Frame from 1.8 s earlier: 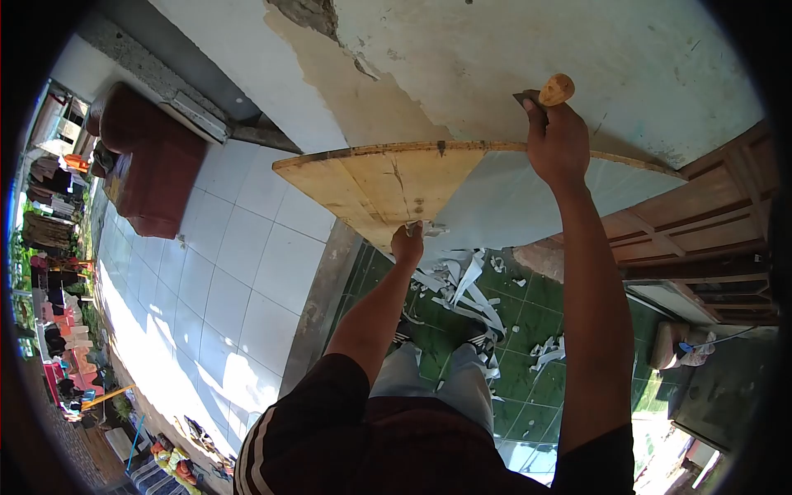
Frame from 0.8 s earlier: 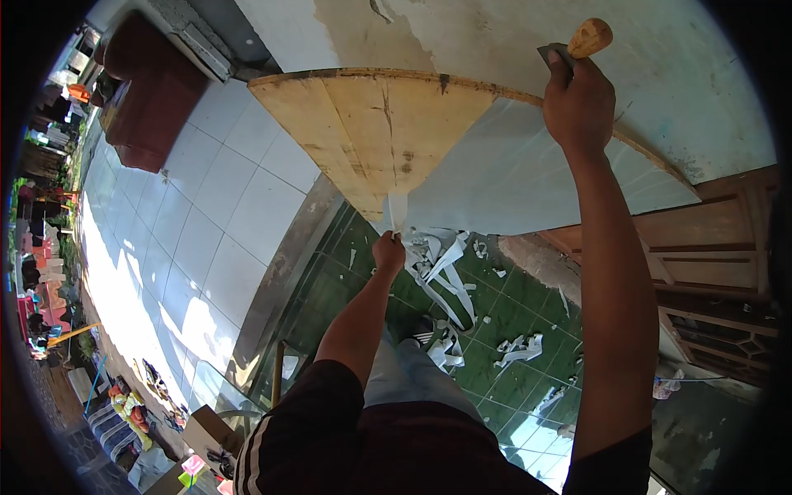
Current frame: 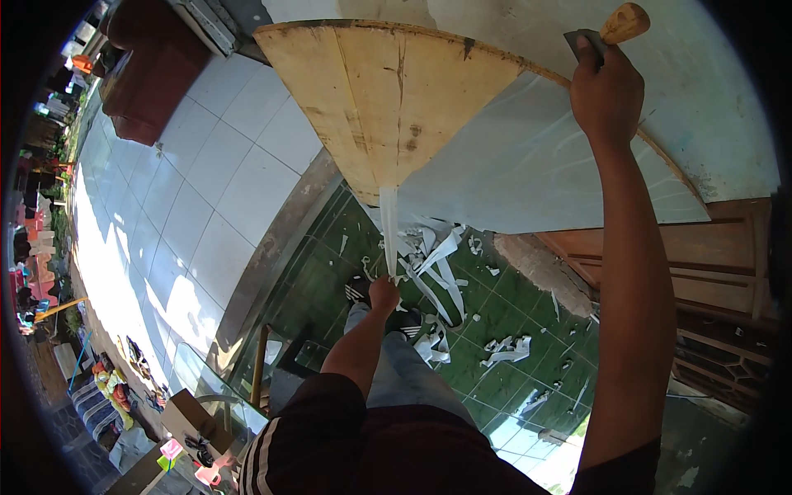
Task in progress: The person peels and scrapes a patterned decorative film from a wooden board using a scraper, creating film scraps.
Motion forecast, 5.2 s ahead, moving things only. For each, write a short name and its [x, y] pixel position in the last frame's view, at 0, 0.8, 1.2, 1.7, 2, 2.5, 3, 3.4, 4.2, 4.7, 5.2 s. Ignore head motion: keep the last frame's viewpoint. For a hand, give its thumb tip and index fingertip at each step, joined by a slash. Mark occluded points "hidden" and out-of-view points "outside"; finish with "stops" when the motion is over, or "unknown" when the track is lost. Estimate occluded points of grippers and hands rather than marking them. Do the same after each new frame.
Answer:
scraper with wooden handle: [606, 33] [610, 35] [607, 33] [609, 34] [604, 30] [593, 26] [587, 35] [602, 62] [650, 154] [605, 119] [593, 122]
wooden board with grey film: [470, 126] [461, 126] [461, 125] [462, 124] [462, 121] [493, 135] [514, 144] [492, 119] [503, 155] [495, 165] [498, 165]
strip of grey-white film: [390, 231] [386, 262] [387, 271] [393, 302] [403, 316] hidden hidden hidden hidden hidden hidden
left hand: [393, 279]/[391, 281] [397, 334]/[391, 335] [399, 348]/[393, 347] [401, 370]/[398, 366] [421, 369]/[418, 362] [516, 266]/[511, 254] [522, 261]/[534, 239] [539, 248]/[545, 230] [524, 110]/[520, 73] [519, 99]/[510, 77] [517, 95]/[509, 81]
right hand: [581, 37]/[586, 52] [582, 40]/[591, 52] [579, 39]/[589, 48] [583, 40]/[587, 46] [581, 38]/[582, 43] [585, 42]/[581, 49] [590, 50]/[585, 53] [598, 52]/[592, 40] [611, 114]/[609, 99] [575, 108]/[574, 97] [569, 108]/[567, 95]

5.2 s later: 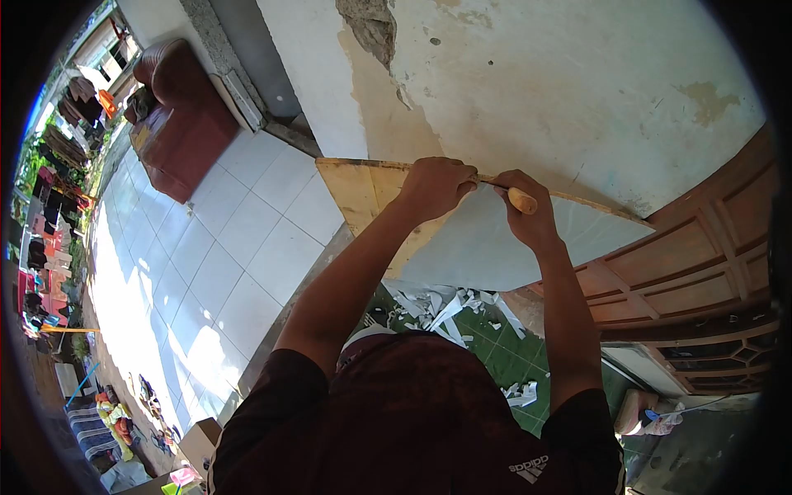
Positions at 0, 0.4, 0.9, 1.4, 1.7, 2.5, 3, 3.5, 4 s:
scraper with wooden handle: [514, 194] [492, 183] [513, 185] [508, 192] [514, 180] [586, 183] [572, 175] [586, 189] [529, 206]
wooden board with grey film: [464, 228] [462, 228] [460, 224] [456, 223] [457, 222] [479, 224] [488, 225] [494, 228] [481, 232]
right hand: [500, 190]/[497, 183] [502, 189]/[496, 181] [502, 185]/[498, 178] [499, 189]/[492, 181] [500, 189]/[497, 181] [566, 158]/[566, 149] [560, 156]/[560, 146] [563, 161]/[564, 153] [511, 198]/[503, 182]

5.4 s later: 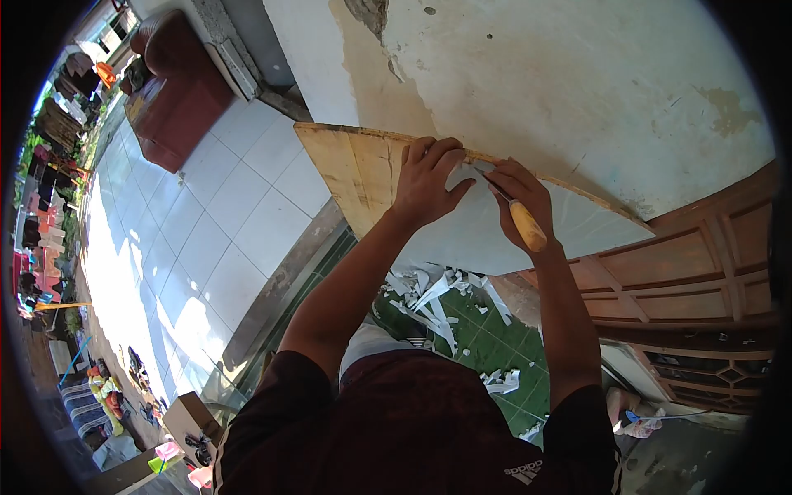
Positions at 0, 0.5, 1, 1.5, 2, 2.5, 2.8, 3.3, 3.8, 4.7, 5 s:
scraper with wooden handle: [517, 212] [518, 200] [518, 200] [521, 193] [522, 193] [520, 192] [530, 181] [605, 157] [599, 158] stops
wooden board with grey film: [460, 214] [455, 215] [458, 214] [461, 212] [458, 212] [463, 209] [464, 210] [477, 204] [486, 204] [478, 204] [480, 206]
right hand: [495, 183]/[492, 171] [493, 178]/[488, 166] [493, 179]/[487, 166] [492, 176]/[488, 168] [495, 173]/[490, 166] [494, 180]/[490, 165] [504, 170]/[500, 162] [579, 137]/[569, 144] [574, 138]/[564, 159] [572, 138]/[566, 146] [569, 140]/[565, 145]

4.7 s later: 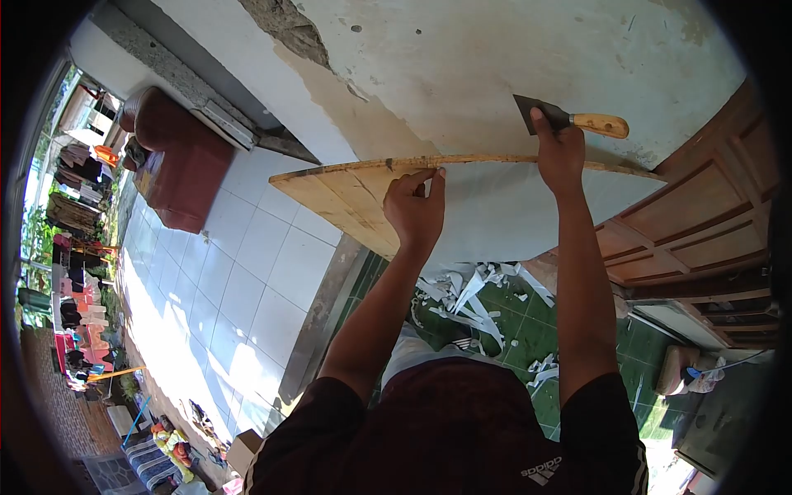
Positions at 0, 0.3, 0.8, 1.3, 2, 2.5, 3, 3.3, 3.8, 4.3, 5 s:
scraper with wooden handle: [570, 119] [568, 121] [560, 122] [554, 123] [546, 125] [539, 126] [534, 127] [533, 128] [523, 125] stops
strip of grey-white film: hidden hidden hidden hidden [432, 169] [431, 171] [432, 180] [434, 170] [430, 192] [430, 219] [426, 253]
left hand: [441, 175]/[432, 175] [439, 173]/[434, 176] [438, 182]/[432, 183] [440, 169]/[431, 179] [433, 200]/[427, 197] [431, 172]/[428, 177] [430, 192]/[425, 198] [442, 174]/[434, 196] [440, 206]/[440, 219] [438, 243]/[439, 254] [433, 296]/[433, 308]
right hand: [533, 108]/[533, 118] [530, 112]/[532, 117] [526, 113]/[528, 112] [521, 116]/[524, 112] [515, 117]/[516, 112] [512, 119]/[513, 114] [508, 120]/[508, 115] stops

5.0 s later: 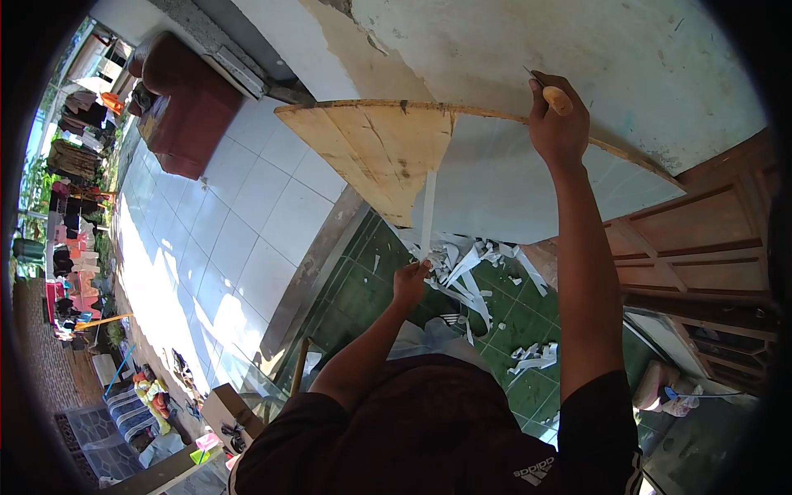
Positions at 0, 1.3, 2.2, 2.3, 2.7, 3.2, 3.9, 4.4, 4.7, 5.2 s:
scraper with wooden handle: [552, 95] [552, 86] [554, 102] [557, 103] [559, 98] [558, 94] [547, 150] [521, 138] stops
wooden board with grey film: [464, 171] [443, 171] [467, 177] [465, 182] [458, 189] [446, 181] [428, 182] [433, 183] [436, 183] [440, 184]
strip of grey-white film: [428, 217] [397, 285] hidden hidden hidden hidden hidden hidden hidden hidden
left hand: [429, 262]/[428, 275] [412, 322]/[407, 319] [485, 245]/[472, 237] [482, 242]/[471, 235] [483, 244]/[491, 230] [473, 268]/[512, 225] [452, 148]/[455, 128] [455, 143]/[452, 126] [452, 141]/[451, 125] [446, 136]/[452, 126]
right hand: [536, 86]/[535, 77] [534, 81]/[541, 84] [536, 88]/[536, 81] [537, 88]/[536, 83] [537, 90]/[537, 86] [537, 85]/[545, 86] [510, 132]/[508, 120] [492, 136]/[489, 127] stops

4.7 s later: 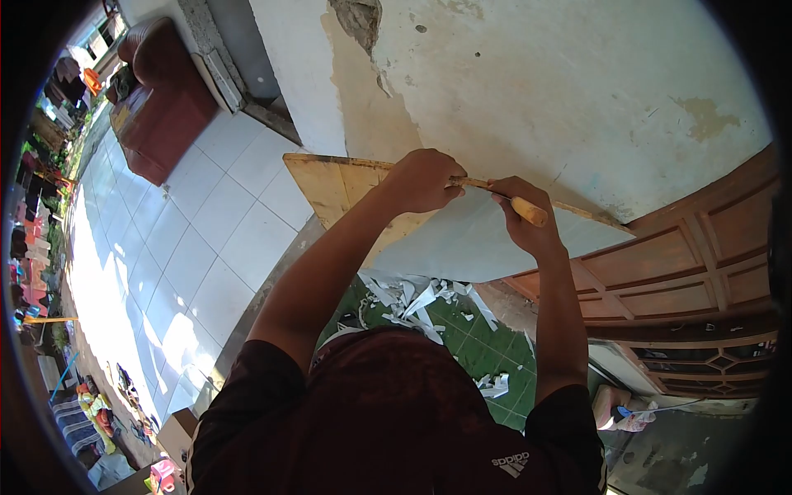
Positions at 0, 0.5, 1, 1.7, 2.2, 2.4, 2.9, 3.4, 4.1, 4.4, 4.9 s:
scraper with wooden handle: [515, 203] [518, 201] [510, 209] [515, 204] [517, 201] [510, 208] [509, 207] [556, 185] [575, 164] [568, 164] [567, 165]
wooden board with grey film: [443, 228] [445, 229] [439, 224] [442, 223] [441, 224] [441, 224] [443, 229] [448, 229] [461, 228] [466, 230] [468, 234]
left hand: [459, 193]/[458, 179] [453, 188]/[458, 180] [454, 186]/[457, 179] [453, 185]/[455, 182] [455, 187]/[456, 183] [455, 187]/[457, 182] [455, 190]/[457, 185] [458, 192]/[464, 180] [458, 191]/[467, 188] [460, 198]/[455, 196] [468, 188]/[458, 193]
right hand: [497, 198]/[493, 189] [498, 198]/[493, 188] [490, 196]/[488, 187] [493, 196]/[491, 188] [495, 199]/[491, 189] [490, 198]/[488, 190] [487, 199]/[486, 192] [523, 178]/[519, 176] [553, 155]/[551, 163] [547, 155]/[547, 156] [547, 156]/[546, 154]

